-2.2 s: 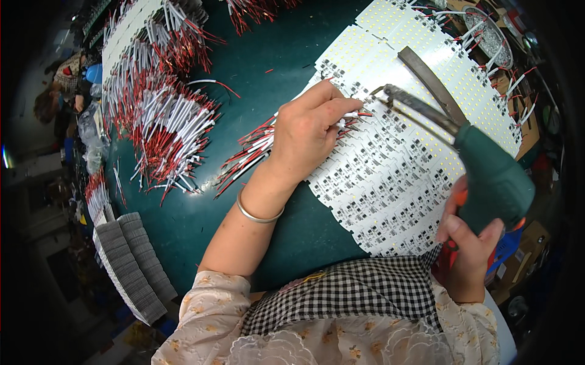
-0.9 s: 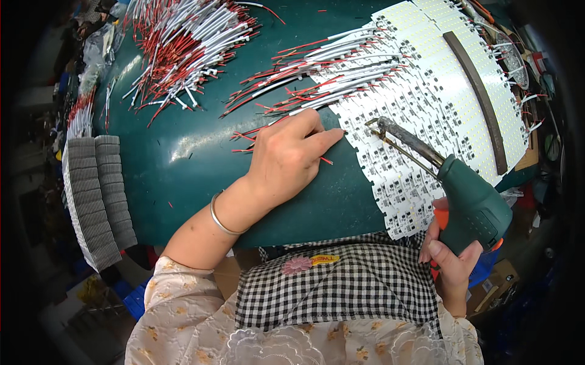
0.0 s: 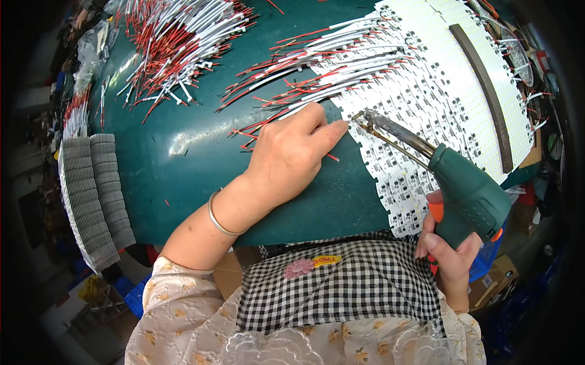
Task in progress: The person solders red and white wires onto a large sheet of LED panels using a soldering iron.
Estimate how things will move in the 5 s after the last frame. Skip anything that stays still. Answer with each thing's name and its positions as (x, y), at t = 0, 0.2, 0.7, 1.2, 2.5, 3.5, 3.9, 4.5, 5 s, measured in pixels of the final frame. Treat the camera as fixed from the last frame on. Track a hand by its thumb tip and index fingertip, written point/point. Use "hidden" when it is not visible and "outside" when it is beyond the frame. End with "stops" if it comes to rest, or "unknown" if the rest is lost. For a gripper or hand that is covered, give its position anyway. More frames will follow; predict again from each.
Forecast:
green soldering gun: (462, 182) (460, 182) (461, 182) (468, 182) (464, 196) (503, 182) (490, 184) (480, 180) (465, 180)
small bunch of red and white wires: (279, 135) (279, 135) (280, 136) (280, 133) (282, 134) (285, 131) (287, 122) stops
left hand: (312, 139)/(342, 126) (311, 140)/(343, 127) (310, 142)/(342, 125) (309, 137)/(340, 123) (316, 137)/(347, 129) (329, 143)/(353, 126) (329, 126)/(350, 116) (328, 127)/(352, 122) (329, 128)/(352, 122)
right hand: (422, 240)/(434, 193) (423, 236)/(435, 192) (424, 233)/(434, 198) (435, 230)/(442, 191) (428, 243)/(435, 208) (465, 234)/(467, 190) (450, 236)/(459, 188) (440, 236)/(453, 185) (433, 229)/(441, 190)

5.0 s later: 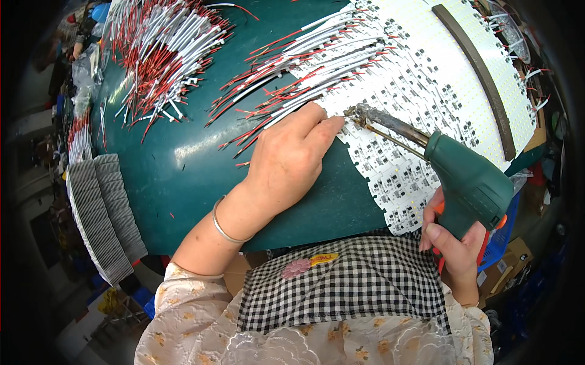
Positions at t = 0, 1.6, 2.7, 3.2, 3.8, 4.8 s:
green soldering gun: (463, 172) (460, 195) (498, 161) (508, 173) hidden (526, 188)
small bunch of red and white wires: (274, 130) (276, 130) (293, 150) (293, 150) (293, 150) hidden
thick bundle of red and white wires: hidden hidden (178, 49) (196, 38) (128, 60) (305, 133)
left hand: (316, 131)/(338, 122) (318, 137)/(346, 128) (210, 63)/(196, 46) (205, 46)/(202, 36) (145, 35)/(124, 34) (313, 130)/(340, 107)
right hand: (430, 226)/(439, 183) (422, 244)/(436, 204) (463, 215)/(467, 164) (471, 220)/(478, 174) (529, 227)/(548, 187) (492, 234)/(497, 182)

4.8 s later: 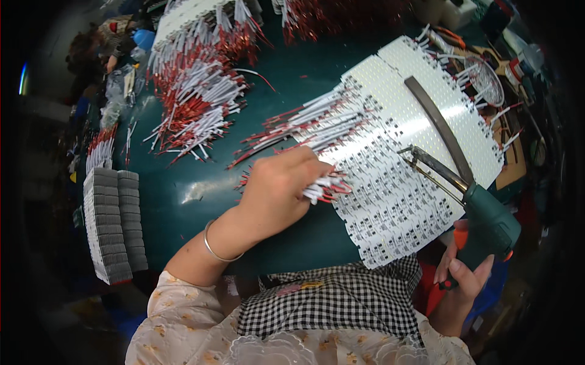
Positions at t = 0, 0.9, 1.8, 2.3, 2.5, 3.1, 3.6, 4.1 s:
green soldering gun: (488, 217) (445, 212) (455, 206) (456, 219) (448, 224) (439, 232) (472, 208) (466, 211)
thick bundle of red and white wires: (300, 183) (305, 193) (306, 195) (302, 190) (300, 194) (302, 196) (305, 195) (307, 184)
left hand: (306, 182)/(325, 166) (315, 189)/(338, 173) (317, 189)/(339, 173) (316, 191)/(338, 176) (319, 190)/(339, 177) (323, 191)/(342, 178) (319, 189)/(342, 174) (324, 176)/(344, 165)
right hand: (455, 260)/(462, 219) (412, 256)/(421, 227) (419, 252)/(428, 220) (421, 262)/(431, 229) (415, 264)/(424, 236) (403, 270)/(418, 240) (434, 258)/(442, 222) (430, 260)/(441, 220)

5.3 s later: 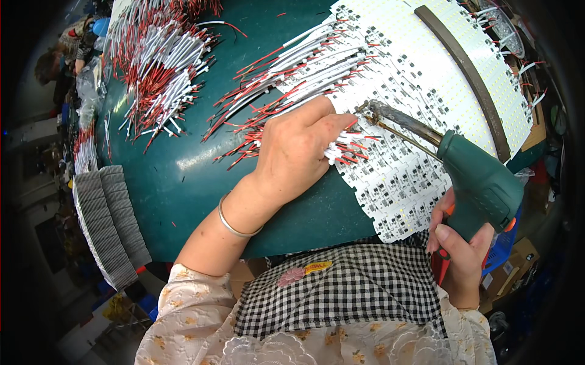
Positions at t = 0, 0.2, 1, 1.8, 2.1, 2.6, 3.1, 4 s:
green soldering gun: (476, 172) (473, 171) (496, 184) (480, 197) (506, 181) (508, 176) (512, 170) (481, 168)
thick bundle of red and white wires: (302, 146) (301, 147) (300, 147) (306, 154) (307, 154) (307, 136) (229, 98) (287, 176)
single white-sleeved wire with red ends: hidden hidden hidden hidden hidden hidden (307, 104) (368, 170)
left hand: (317, 139)/(349, 119) (321, 140)/(347, 120) (332, 140)/(348, 120) (337, 143)/(355, 125) (336, 145)/(354, 126) (328, 124)/(346, 114) (228, 52)/(246, 28) (267, 164)/(265, 112)
right hand: (438, 234)/(447, 182) (436, 226)/(446, 178) (453, 240)/(465, 191) (437, 241)/(450, 203) (465, 234)/(470, 188) (470, 232)/(474, 183) (467, 226)/(475, 173) (411, 217)/(436, 181)

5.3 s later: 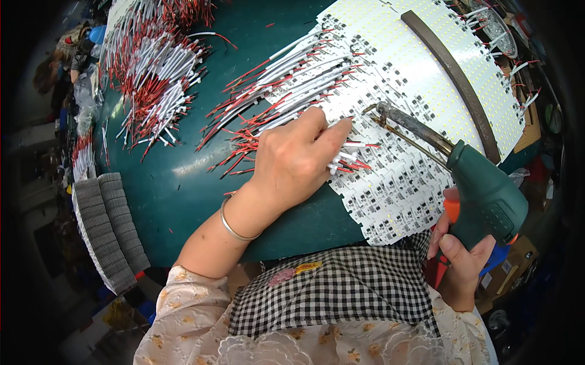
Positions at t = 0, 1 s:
green soldering gun: (483, 182) (468, 179)
right hand: (437, 238)/(457, 184) (430, 228)/(440, 192)

